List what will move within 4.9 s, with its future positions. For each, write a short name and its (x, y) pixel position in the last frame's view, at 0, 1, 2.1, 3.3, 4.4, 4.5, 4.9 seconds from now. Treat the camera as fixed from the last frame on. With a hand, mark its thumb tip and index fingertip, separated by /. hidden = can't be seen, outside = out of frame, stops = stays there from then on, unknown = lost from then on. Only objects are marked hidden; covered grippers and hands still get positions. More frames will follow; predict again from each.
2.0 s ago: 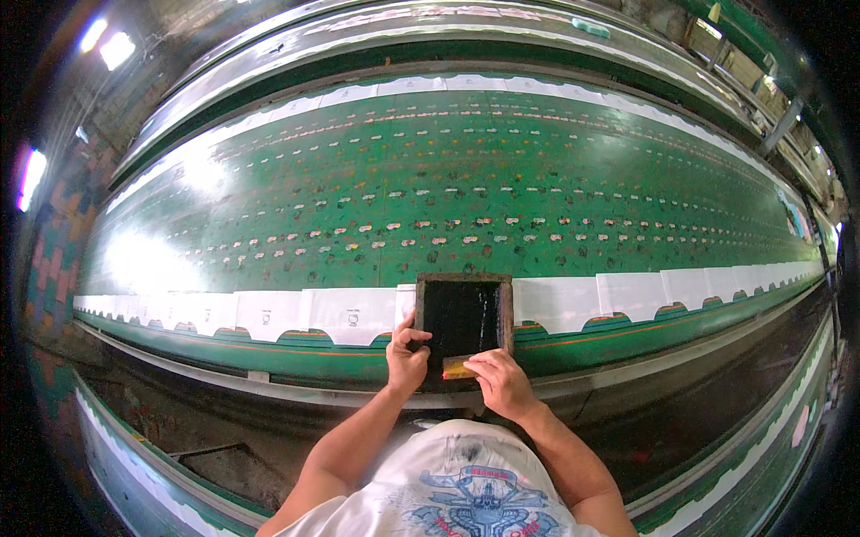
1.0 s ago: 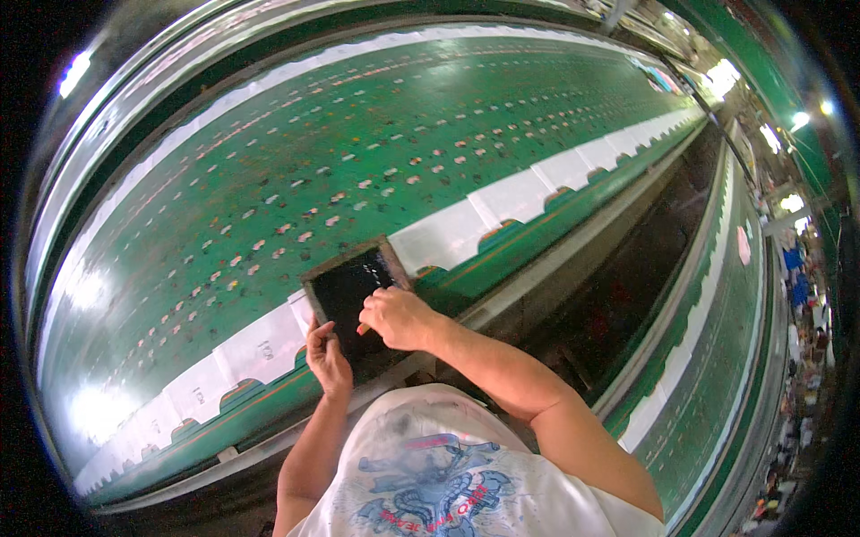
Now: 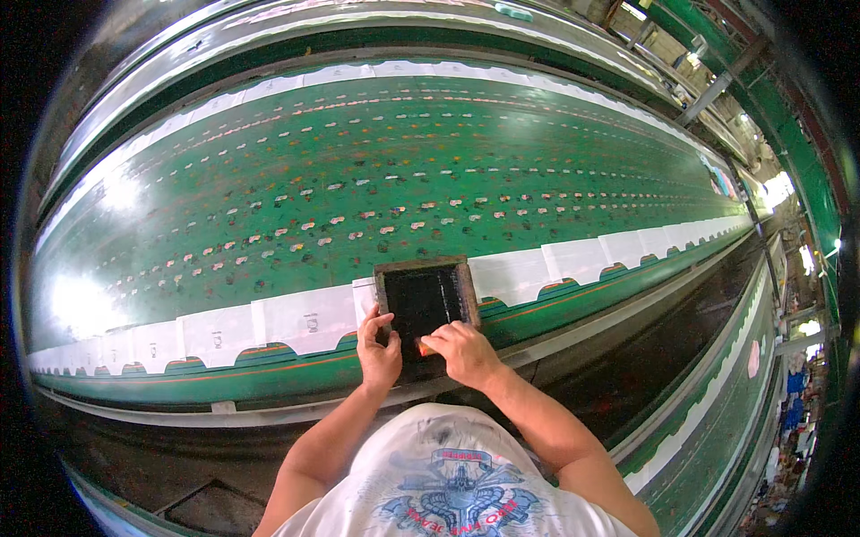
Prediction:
wooden screen-printing frame with black ink: (427, 318) (512, 293) (516, 294) (556, 280) (571, 279) stops
small orange-handled squeegee: (435, 344) (530, 324) (516, 263) (570, 308) (592, 298) (591, 290) (578, 250)
left hand: (395, 336)/(392, 318) (481, 318)/(488, 308) (487, 318)/(491, 314) (531, 308)/(541, 293) (550, 301)/(554, 293) (552, 301)/(556, 294) (555, 298)/(556, 282)
right hand: (445, 348)/(427, 339) (543, 333)/(535, 322) (525, 266)/(508, 264) (577, 313)/(572, 303) (597, 299)/(589, 295) (596, 289)/(588, 287) (585, 254)/(574, 246)

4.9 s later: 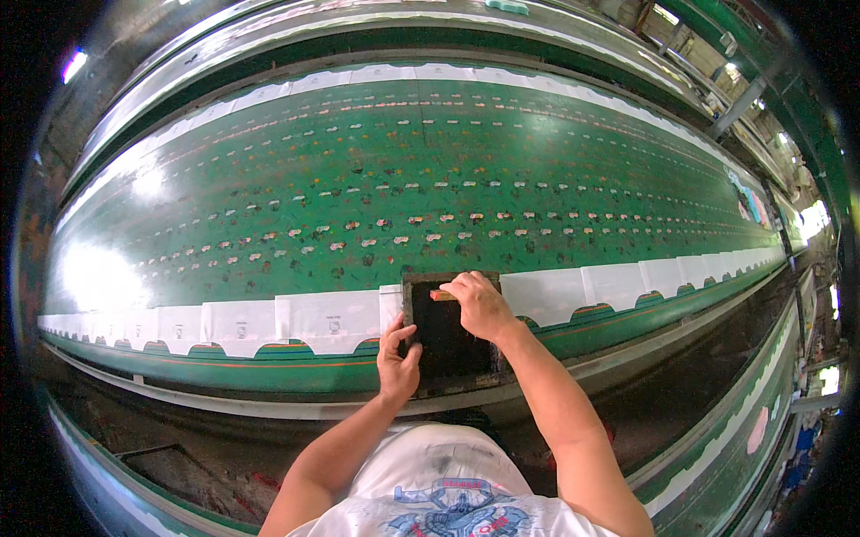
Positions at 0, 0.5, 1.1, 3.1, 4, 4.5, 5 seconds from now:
wooden screen-printing frame with black ink: (451, 333) (452, 332) (485, 319) (549, 311) (604, 300) (608, 301) (614, 302)
small orange-handled squeegee: (449, 294) (451, 359) (490, 365) (560, 340) (618, 328) (629, 328) (624, 296)
left hand: (414, 350)/(414, 331) (414, 343)/(408, 322) (446, 352)/(454, 333) (519, 338)/(527, 326) (578, 323)/(587, 310) (586, 323)/(591, 312) (591, 321)/(595, 311)
right hand: (460, 299)/(444, 288) (463, 364)/(445, 350) (503, 370)/(492, 356) (567, 344)/(552, 332) (626, 332)/(621, 322) (634, 333)/(628, 324) (633, 298)/(623, 293)

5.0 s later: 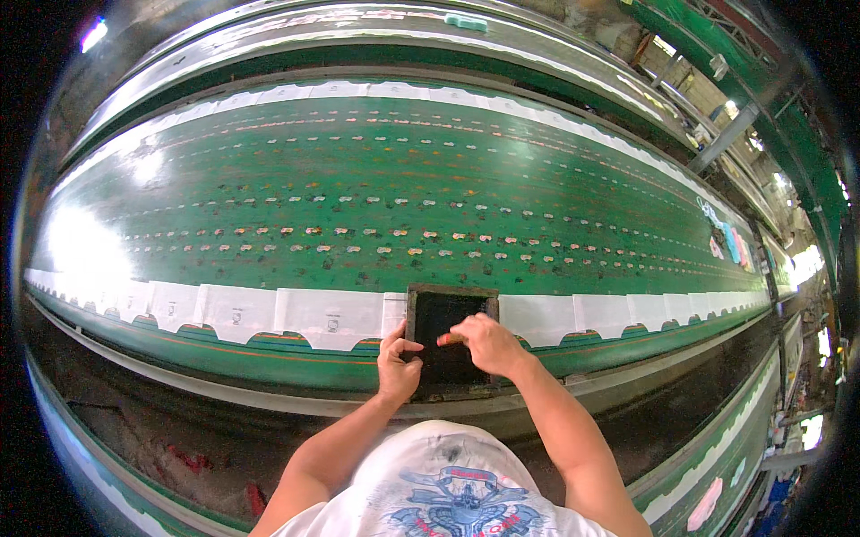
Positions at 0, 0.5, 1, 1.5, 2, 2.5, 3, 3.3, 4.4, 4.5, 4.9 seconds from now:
wooden screen-printing frame with black ink: (450, 342) (451, 344) (450, 341) (499, 336) (534, 334) (534, 335) (537, 339) (539, 340) (593, 329) stops
small orange-handled squeegee: (454, 337) (448, 330) (448, 382) (504, 379) (544, 370) (544, 368) (542, 304) (543, 337) (603, 362) (607, 361) (614, 361)
left hand: (414, 360)/(419, 349) (410, 350)/(412, 337) (412, 360)/(416, 342) (464, 362)/(476, 349) (502, 353)/(507, 343) (502, 355)/(506, 345) (505, 355)/(511, 349) (507, 356)/(514, 348) (566, 348)/(577, 337) stops
right hand: (468, 341)/(455, 333) (458, 338)/(444, 324) (455, 388)/(444, 373) (517, 384)/(507, 371) (557, 377)/(549, 367) (551, 371)/(541, 363) (551, 311)/(539, 300) (551, 345)/(539, 331) (610, 367)/(607, 356) (614, 366)/(611, 356) (619, 365)/(614, 355)

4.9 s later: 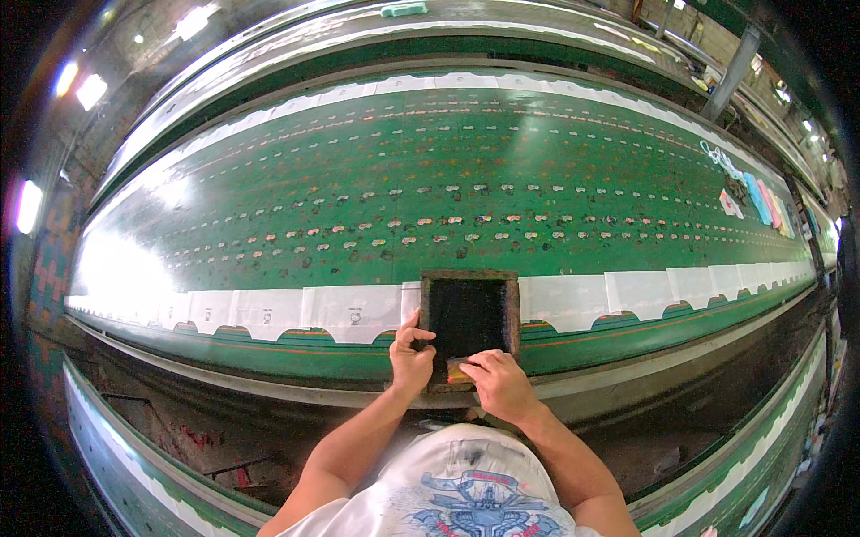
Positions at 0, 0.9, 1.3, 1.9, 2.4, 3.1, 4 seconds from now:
wooden screen-printing frame with black ink: (469, 328) (476, 329) (476, 330) (500, 319) (564, 316) (560, 317) (572, 319)
small orange-handled squeegee: (466, 372) (476, 296) (472, 357) (499, 367) (576, 353) stops
left hand: (431, 348)/(433, 338) (436, 336)/(438, 322) (436, 338)/(439, 325) (457, 346)/(468, 330) (528, 337)/(532, 324) (525, 340)/(528, 330) (539, 341)/(542, 339)
right hand: (477, 379)/(466, 365) (484, 303)/(470, 293) (480, 364)/(465, 350) (510, 373)/(499, 359) (589, 360)/(581, 349) (582, 356)/(570, 348) (585, 353)/(571, 340)

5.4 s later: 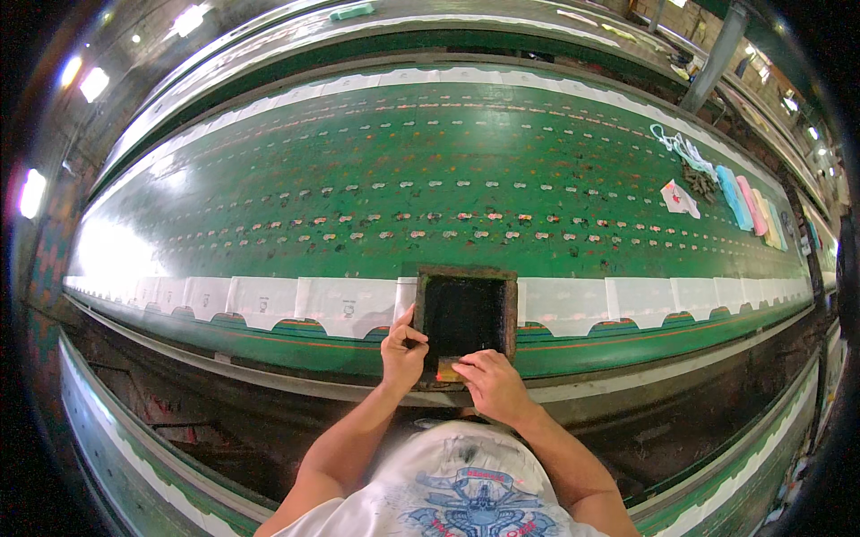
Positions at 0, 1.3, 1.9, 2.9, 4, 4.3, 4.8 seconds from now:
wooden screen-printing frame with black ink: (464, 326) (471, 328) (520, 318) (564, 323) (570, 324) (575, 320) (638, 318)
small orange-handled squeegee: (457, 371) (463, 365) (522, 366) (576, 362) (570, 365) (572, 364) (637, 356)
left hand: (425, 345)/(423, 341) (432, 344)/(433, 341) (479, 341)/(485, 336) (528, 342)/(530, 337) (534, 340)/(539, 322) (532, 342)/(544, 327) (601, 336)/(611, 324)
right hand: (469, 381)/(458, 365) (473, 375)/(456, 357) (535, 373)/(528, 359) (585, 366)/(572, 357) (576, 375)/(566, 358) (606, 365)/(610, 346) (662, 357)/(665, 341)

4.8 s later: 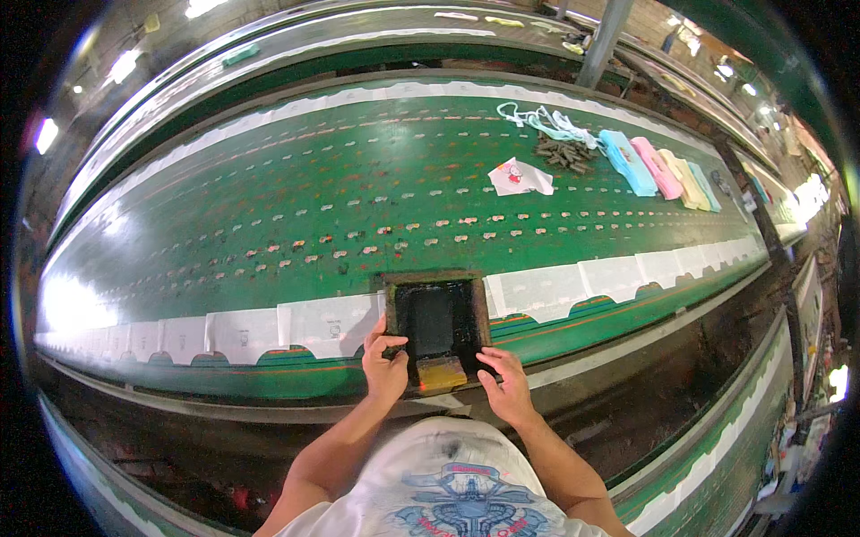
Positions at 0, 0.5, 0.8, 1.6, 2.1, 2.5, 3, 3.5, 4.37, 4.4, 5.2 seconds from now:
wooden screen-printing frame with black ink: (437, 332) (447, 330) (454, 328) (454, 331) (479, 320) (536, 311) (540, 312) (545, 310) (547, 316) (547, 317) (600, 294)
small orange-handled squeegee: (441, 376) (448, 372) (458, 357) (455, 361) (487, 363) (552, 350) (560, 346) (550, 309) (557, 350) (558, 351) (614, 326)
left hand: (399, 354)/(403, 342) (412, 352)/(412, 343) (416, 351)/(418, 344) (417, 355)/(421, 348) (441, 348)/(448, 341) (503, 335)/(510, 327) (510, 334)/(513, 327) (514, 332)/(518, 325) (516, 337)/(519, 318) (516, 338)/(519, 319) (576, 319)/(584, 304)
right hand: (477, 376)/(478, 356) (458, 387)/(447, 367) (470, 359)/(454, 350) (465, 371)/(445, 353) (499, 370)/(487, 354) (564, 356)/(555, 344) (570, 353)/(561, 341) (560, 311)/(546, 308) (561, 362)/(550, 342) (559, 366)/(550, 345) (623, 337)/(620, 324)

